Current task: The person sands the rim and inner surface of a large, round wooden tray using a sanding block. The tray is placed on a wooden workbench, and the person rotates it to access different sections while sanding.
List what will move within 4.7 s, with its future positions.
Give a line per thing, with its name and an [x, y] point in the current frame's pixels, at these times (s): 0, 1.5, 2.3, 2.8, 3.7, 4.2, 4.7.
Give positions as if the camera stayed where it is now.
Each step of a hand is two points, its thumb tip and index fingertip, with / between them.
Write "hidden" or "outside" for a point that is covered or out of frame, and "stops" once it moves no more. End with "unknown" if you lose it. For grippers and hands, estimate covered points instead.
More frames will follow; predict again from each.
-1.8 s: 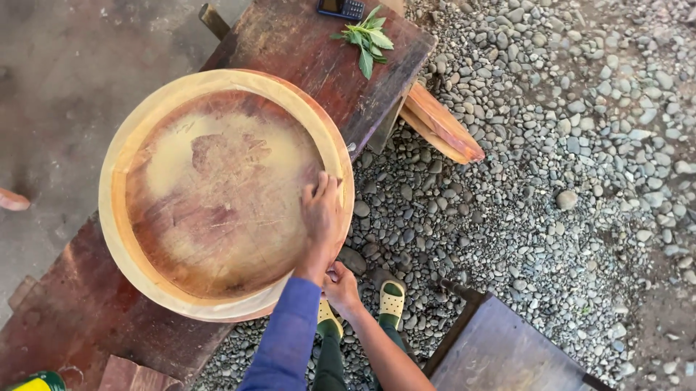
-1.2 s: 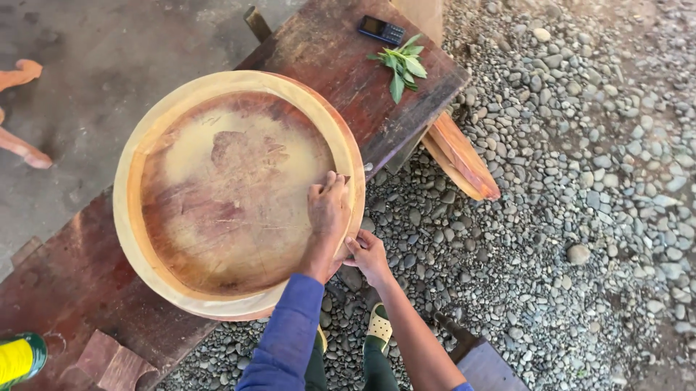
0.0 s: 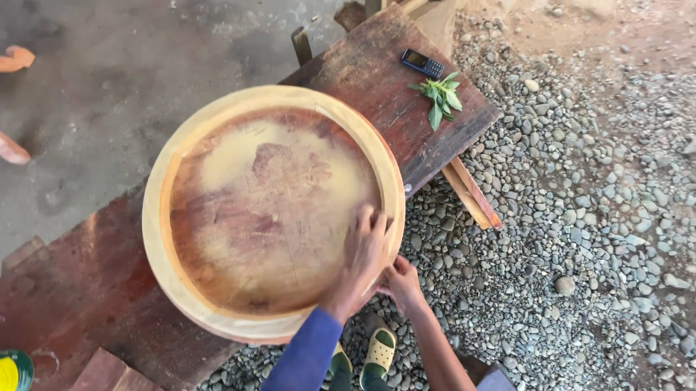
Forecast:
small dark sanding block: [375, 217] [364, 247] [359, 234] [355, 256] [360, 149] [350, 135] [367, 163]
left hand: [390, 235]/[388, 217] [369, 265]/[376, 244] [374, 250]/[371, 230] [371, 250]/[363, 241] [369, 152]/[357, 145] [358, 132]/[346, 126] [379, 164]/[363, 157]
right hand: [388, 259]/[380, 256] [392, 270]/[386, 272] [391, 198]/[390, 165] [395, 221]/[389, 157] stops

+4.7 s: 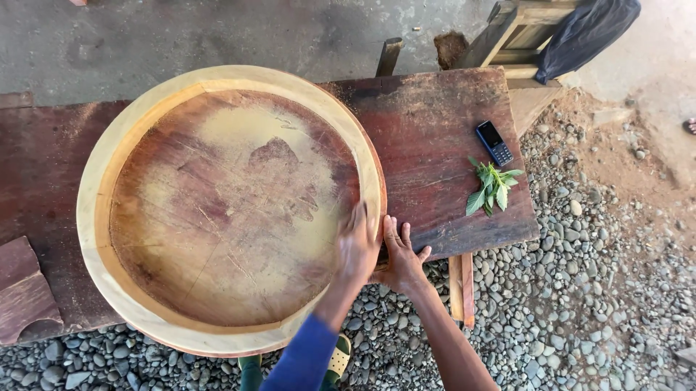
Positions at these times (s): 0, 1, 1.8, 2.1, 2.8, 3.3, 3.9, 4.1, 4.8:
small dark sanding block: [361, 210] [369, 170] [353, 214] [357, 186] [365, 152] [365, 156] [362, 158] [352, 222] [340, 266]
left hand: [371, 218]/[361, 201] [391, 187]/[383, 166] [366, 229]/[364, 207] [369, 207]/[368, 183] [379, 163]/[369, 144] [381, 169]/[371, 149] [378, 173]/[367, 157] [367, 237]/[360, 213] [360, 279]/[352, 257]

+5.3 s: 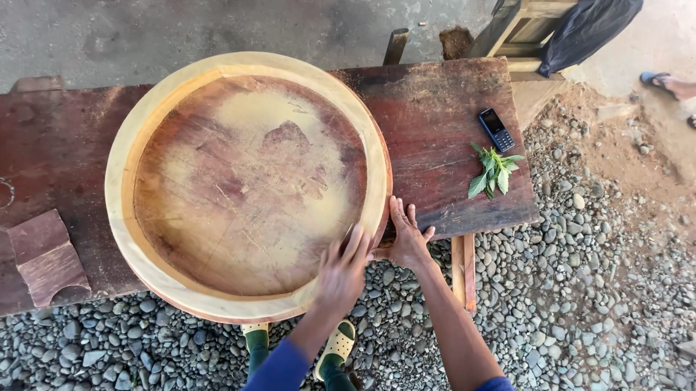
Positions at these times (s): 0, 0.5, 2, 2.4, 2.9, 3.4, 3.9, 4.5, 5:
small dark sanding block: [352, 237] [370, 214] hidden hidden hidden hidden hidden hidden hidden
left hand: [368, 256]/[366, 234] [380, 234]/[382, 210] [331, 310]/[331, 287] [335, 269]/[350, 248] [366, 243]/[372, 221] [351, 254]/[366, 233] [326, 282]/[340, 262] [328, 294]/[343, 267] [314, 309]/[326, 287]

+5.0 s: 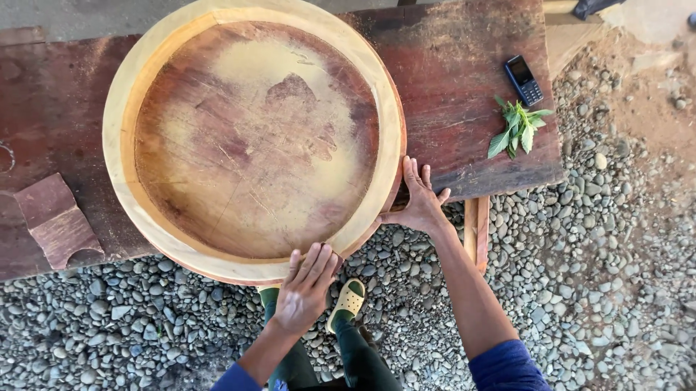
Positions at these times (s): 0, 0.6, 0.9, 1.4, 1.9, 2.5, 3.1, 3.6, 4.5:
left hand: [323, 274]/[335, 252] [311, 281]/[317, 261] [381, 211]/[385, 191] [268, 269]/[290, 260] [242, 281]/[249, 266] [229, 256]/[240, 246] [256, 258]/[266, 253] [276, 259]/[288, 250] [337, 249]/[354, 242]
right hand: [377, 225]/[411, 157] [379, 219]/[405, 159] [384, 215]/[408, 157] [395, 286]/[422, 262] [380, 380]/[400, 371] [372, 371]/[388, 358] outside outside outside

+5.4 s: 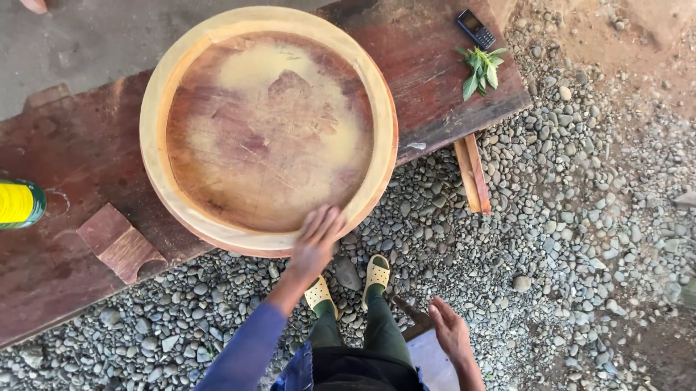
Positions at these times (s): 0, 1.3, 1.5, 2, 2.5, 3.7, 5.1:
small dark sanding block: hidden [174, 229] [195, 232] [179, 237] [191, 229] [166, 215] [145, 194]
left hand: [327, 229]/[342, 216] [190, 231]/[176, 219] [213, 234]/[199, 225] [190, 236]/[175, 228] [210, 233]/[195, 221] [176, 220]/[162, 208] [152, 199]/[146, 186]
right hand: [432, 307]/[435, 296] [306, 254]/[313, 229] [306, 262]/[316, 232] [307, 260]/[313, 228] [307, 261]/[315, 227] [313, 227]/[323, 222] [310, 227]/[318, 224]

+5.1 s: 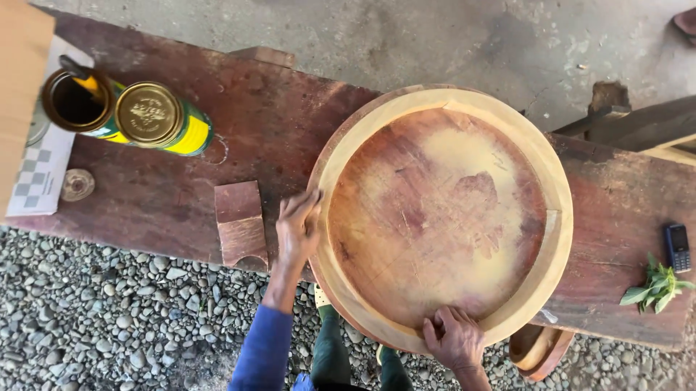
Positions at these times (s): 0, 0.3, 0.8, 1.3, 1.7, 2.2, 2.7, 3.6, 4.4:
small dark sanding block: [312, 199] [345, 139] [376, 111] [364, 124] [310, 216] [354, 260] [341, 286] [351, 282] [344, 293]
left hand: [313, 206]/[318, 193] [341, 149]/[352, 134] [373, 118]/[383, 115] [362, 133]/[371, 127] [307, 222]/[314, 212] [350, 275]/[359, 260] [343, 292]/[341, 276] [356, 284]/[354, 273] [353, 294]/[345, 282]
right hand: [429, 320]/[440, 324] [428, 321]/[438, 324] [426, 324]/[437, 327] [427, 327]/[438, 329] [427, 323]/[439, 327] [431, 303]/[441, 306] [432, 336]/[438, 304] [428, 332]/[438, 302] [429, 331]/[440, 308]

